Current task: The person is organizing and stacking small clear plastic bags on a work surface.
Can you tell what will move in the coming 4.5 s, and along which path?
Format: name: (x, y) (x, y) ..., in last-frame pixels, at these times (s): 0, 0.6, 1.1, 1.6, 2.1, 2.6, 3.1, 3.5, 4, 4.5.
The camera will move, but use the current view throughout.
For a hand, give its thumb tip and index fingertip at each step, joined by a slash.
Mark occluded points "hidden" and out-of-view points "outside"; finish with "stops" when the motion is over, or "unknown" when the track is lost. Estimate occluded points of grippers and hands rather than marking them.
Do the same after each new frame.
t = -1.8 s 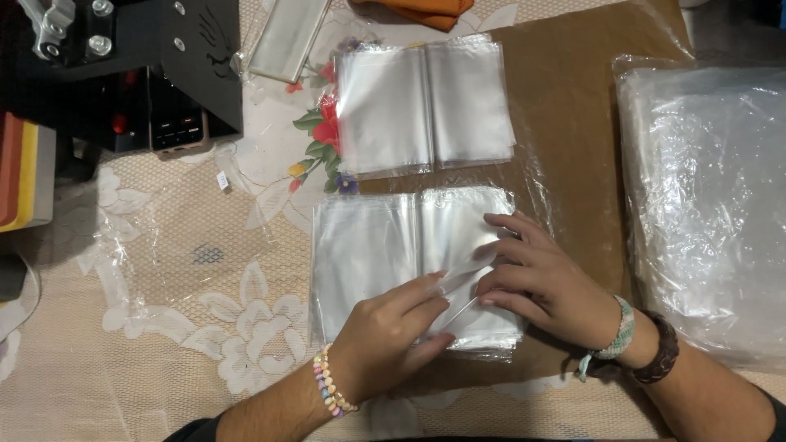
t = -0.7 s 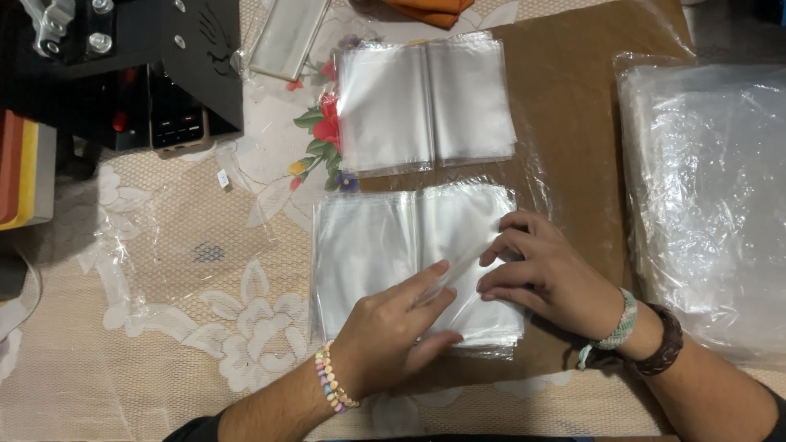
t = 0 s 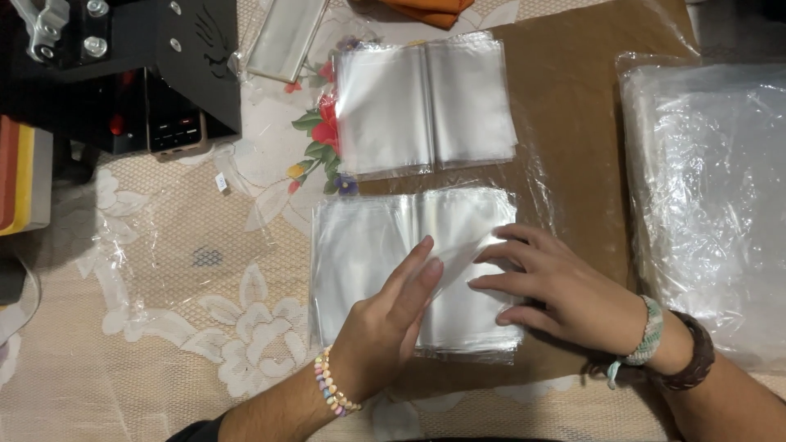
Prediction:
bunch of small clear plastic bags: (411, 260) (418, 268) (416, 265) (417, 267) (420, 268) (419, 265) (420, 265) (425, 271) (424, 270) (426, 287)
left hand: (422, 301)/(434, 267) (448, 342)/(446, 317) (433, 305)/(420, 320) (423, 317)/(452, 303) (437, 315)/(426, 326) (446, 320)/(423, 320) (448, 316)/(426, 319) (470, 328)/(451, 328) (463, 324)/(459, 314) (456, 379)/(414, 258)
right hand: (496, 321)/(468, 284) (487, 301)/(481, 290) (508, 275)/(502, 262) (487, 308)/(482, 292) (515, 264)/(516, 255) (496, 337)/(499, 295) (503, 310)/(483, 301) (485, 308)/(487, 297) (542, 232)/(482, 290) (469, 269)/(461, 249)

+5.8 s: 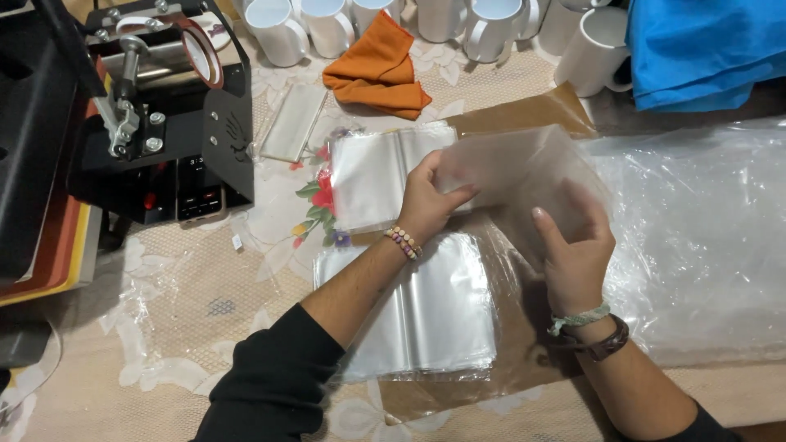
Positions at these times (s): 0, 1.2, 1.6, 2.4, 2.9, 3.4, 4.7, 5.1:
bunch of small clear plastic bags: (522, 178) (386, 175) (390, 173) (389, 172) (390, 171) (386, 169) (381, 152) (374, 155)
single clear plastic bag: hidden hidden hidden hidden hidden hidden (343, 161) (325, 143)
left hand: (482, 189)/(466, 160) (355, 169)/(331, 153) (329, 164)/(334, 154) (334, 159)/(336, 163) (331, 155)/(332, 154) (331, 157)/(334, 155) (326, 151)/(331, 147) (298, 116)/(306, 114)
right hand: (533, 211)/(570, 185) (437, 164)/(455, 142) (453, 159)/(460, 144) (447, 160)/(463, 147) (449, 161)/(465, 145) (439, 153)/(445, 115) (345, 201)/(342, 200) (342, 204)/(341, 199)

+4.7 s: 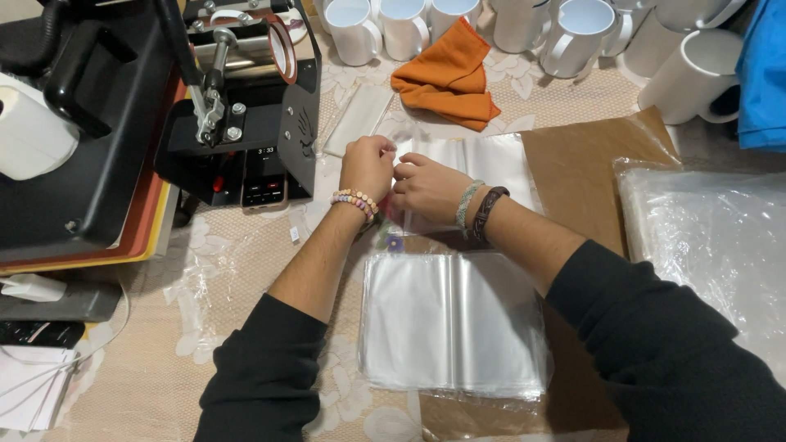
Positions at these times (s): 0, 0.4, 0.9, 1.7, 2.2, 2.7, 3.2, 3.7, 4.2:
bunch of small clear plastic bags: (473, 172) (465, 175) (465, 175) (465, 175) (465, 175) (465, 175) (465, 175) (465, 175) (454, 173)
single clear plastic bag: (403, 166) (391, 147) (360, 100) (426, 123) (457, 167) (457, 178) (458, 178) hidden hidden
narrow packet of clear bags: (360, 115) (360, 115) (360, 115) (360, 115) (360, 115) (360, 115) (366, 98) (353, 114) (353, 114)
left hand: (390, 155)/(395, 151) (372, 119)/(379, 118) (297, 44)/(316, 37) (386, 46)/(401, 30) (391, 163)/(394, 154) (385, 164)/(380, 124) (356, 129)/(365, 108) (382, 137)/(385, 110) (403, 174)/(377, 144)
right hand: (404, 207)/(401, 206) (400, 210)/(399, 205) (402, 194)/(375, 178) (445, 173)/(441, 160) (511, 139)/(514, 139) (514, 151)/(529, 138) (518, 164)/(550, 142) (493, 187)/(509, 133) (452, 236)/(454, 189)

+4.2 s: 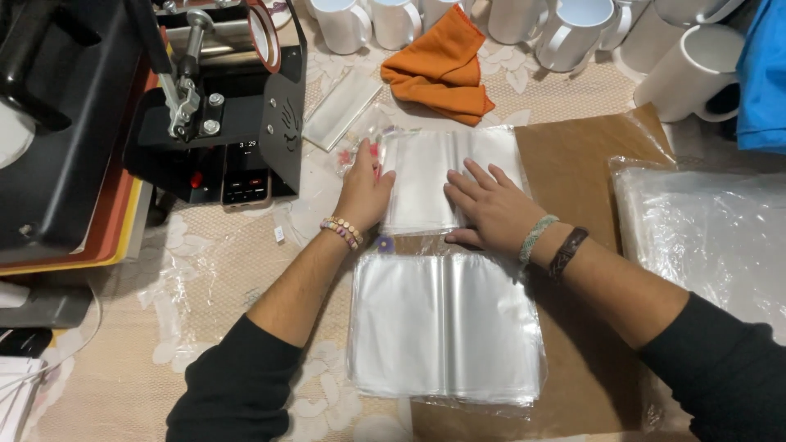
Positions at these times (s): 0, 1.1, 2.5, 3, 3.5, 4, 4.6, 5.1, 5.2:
bunch of small clear plastic bags: (448, 179) (468, 173) (473, 178) stops
left hand: (393, 173)/(365, 141) (402, 175)/(398, 126) (484, 409)/(484, 337) (475, 379)/(485, 362) (474, 372)/(467, 363) (463, 357)/(468, 348) (448, 350)/(462, 345) (478, 376)/(473, 352) (465, 359)/(471, 352)
right hand: (443, 238)/(446, 189) (468, 233)/(461, 184) (515, 344)/(507, 303) (512, 356)/(497, 327) (505, 391)/(481, 346) (515, 350)/(494, 342) (510, 348)/(500, 337) (512, 335)/(500, 332) (511, 336)/(499, 333)

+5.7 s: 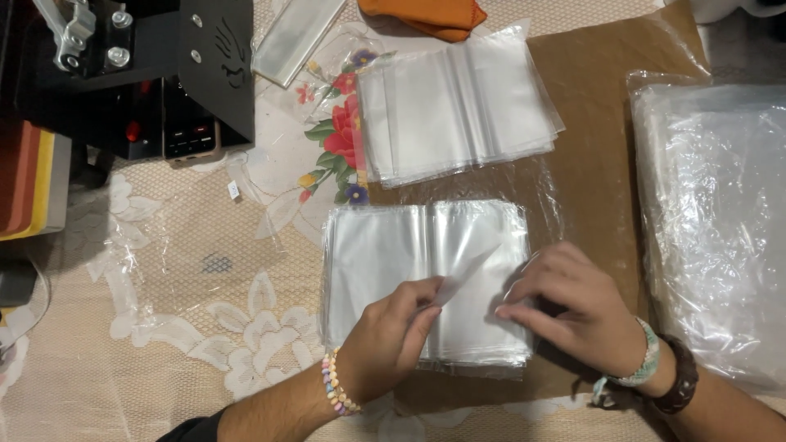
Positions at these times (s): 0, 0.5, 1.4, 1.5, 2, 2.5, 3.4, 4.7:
left hand: (432, 312)/(438, 285) (468, 363)/(461, 326) (435, 316)/(446, 281) (424, 319)/(472, 291) (465, 351)/(459, 318) (461, 324)/(466, 314) (478, 356)/(458, 322) (471, 345)/(463, 310)
right hand: (501, 321)/(504, 306) (492, 325)/(483, 309) (496, 327)/(492, 311) (494, 319)/(490, 307) (504, 319)/(503, 311) (500, 307)/(494, 303) (497, 312)/(493, 301) (492, 313)/(487, 301)

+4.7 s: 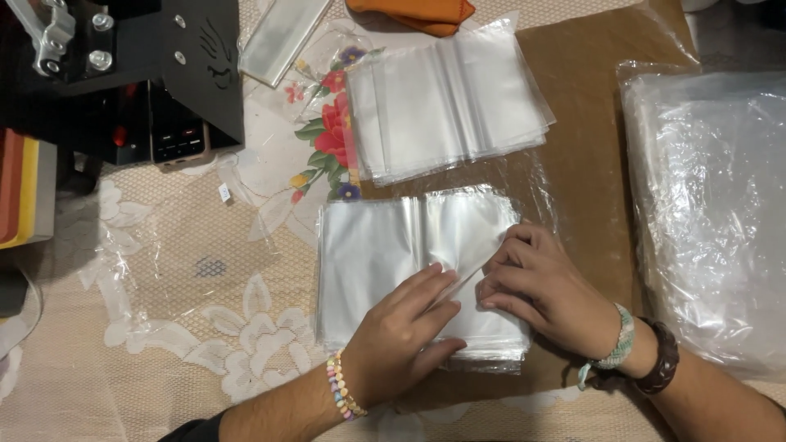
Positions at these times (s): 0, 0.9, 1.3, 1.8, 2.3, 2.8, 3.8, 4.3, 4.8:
left hand: (465, 340)/(456, 306) (456, 330)/(456, 308) (444, 315)/(433, 320) (474, 355)/(453, 315) (452, 327)/(447, 325) (448, 320)/(443, 313) (441, 334)/(451, 313) (446, 329)/(438, 329) (429, 314)/(457, 315)
right hand: (485, 308)/(480, 296) (491, 318)/(487, 309) (508, 303)/(505, 283) (488, 316)/(485, 307) (503, 349)/(485, 280) (497, 324)/(493, 313) (497, 311)/(493, 297) (499, 330)/(499, 314) (494, 328)/(494, 313)

